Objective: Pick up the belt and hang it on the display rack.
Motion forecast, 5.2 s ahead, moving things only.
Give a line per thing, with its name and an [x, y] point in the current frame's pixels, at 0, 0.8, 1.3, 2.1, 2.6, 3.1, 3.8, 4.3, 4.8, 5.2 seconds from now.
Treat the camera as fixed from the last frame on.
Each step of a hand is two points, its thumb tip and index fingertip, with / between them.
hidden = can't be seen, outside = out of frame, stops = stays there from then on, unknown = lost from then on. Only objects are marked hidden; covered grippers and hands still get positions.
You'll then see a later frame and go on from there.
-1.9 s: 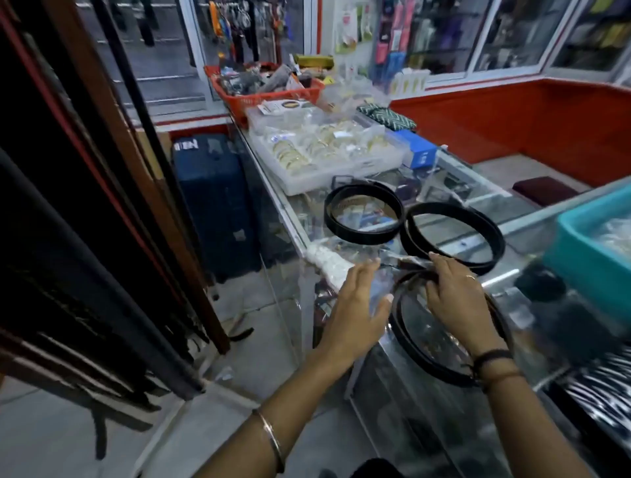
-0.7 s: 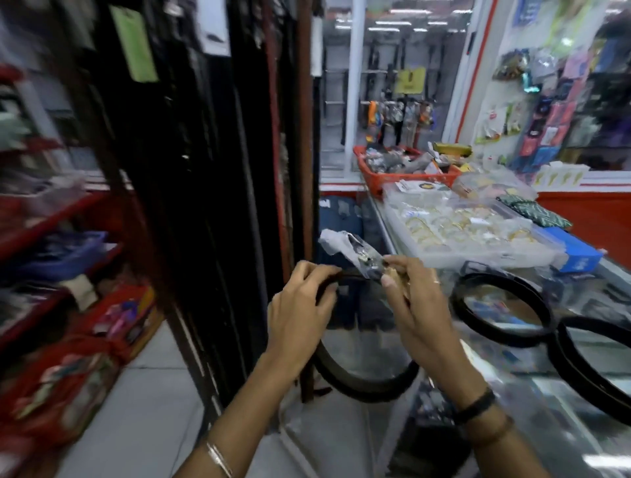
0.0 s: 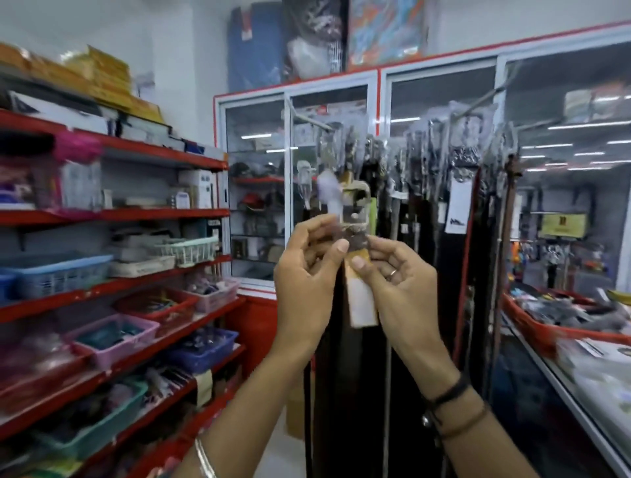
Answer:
dark belt with yellow-and-white tag: [357, 340] [302, 260] [311, 274] hidden hidden hidden hidden [344, 236] stops
black belt with plastic-wrapped buckle: outside outside outside outside outside outside outside [621, 307] [553, 237] [525, 235]
left hand: [345, 240]/[340, 217] [290, 142]/[283, 123] [304, 170]/[300, 142] outside outside outside [630, 420]/[618, 401] [568, 247]/[556, 222] [518, 97]/[524, 56] [503, 97]/[506, 59]
right hand: [352, 258]/[358, 238] [295, 147]/[305, 132] [323, 182]/[324, 163] outside outside outside outside [560, 279]/[598, 240] [534, 125]/[565, 89] [525, 121]/[546, 94]

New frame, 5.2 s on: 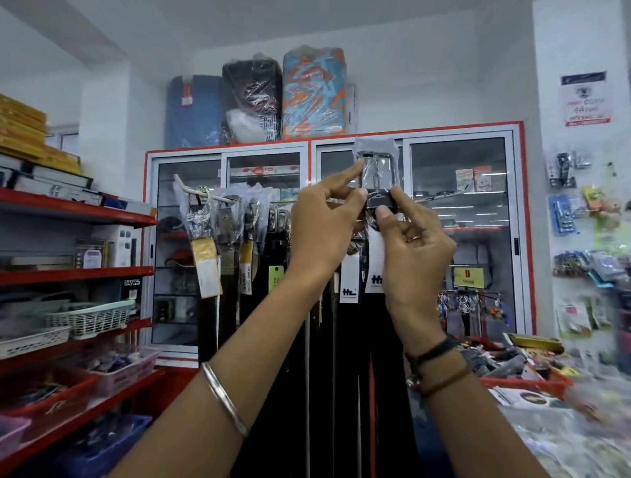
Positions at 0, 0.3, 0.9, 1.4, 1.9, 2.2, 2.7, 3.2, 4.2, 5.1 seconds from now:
black belt with plastic-wrapped buckle: [377, 320] [378, 324] [382, 454] hidden hidden hidden hidden hidden hidden hidden
dark belt with yellow-labelled buckle: outside outside outside outside outside outside outside outside [402, 359] [383, 339]
left hand: [362, 188]/[361, 157] [359, 198]/[356, 173] [406, 293]/[412, 273] outside outside outside outside outside [376, 204]/[363, 167] [354, 197]/[355, 174]
right hand: [381, 209]/[396, 187] [377, 216]/[388, 198] [446, 292]/[442, 269] outside outside outside outside outside [389, 255]/[406, 216] [373, 240]/[385, 209]

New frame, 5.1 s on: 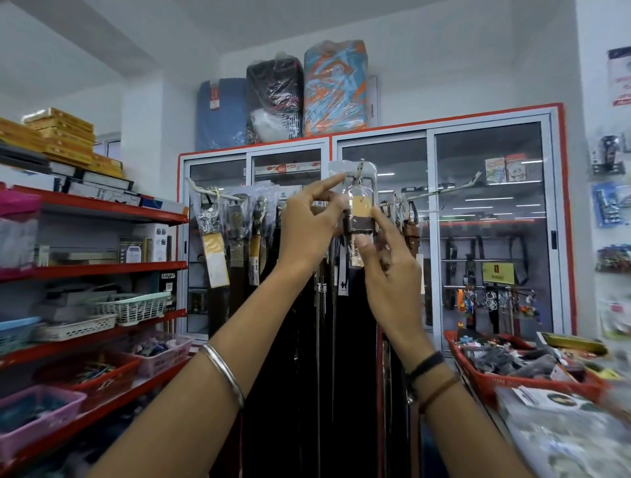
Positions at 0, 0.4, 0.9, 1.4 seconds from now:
dark belt with yellow-labelled buckle: [362, 325] [356, 326] [340, 351] [340, 351]
left hand: [343, 193]/[345, 171] [342, 232]/[347, 198] [299, 249]/[301, 222] [213, 248]/[204, 213]
right hand: [360, 234]/[374, 204] [357, 253]/[371, 219] [344, 277]/[355, 248] [225, 332]/[223, 300]

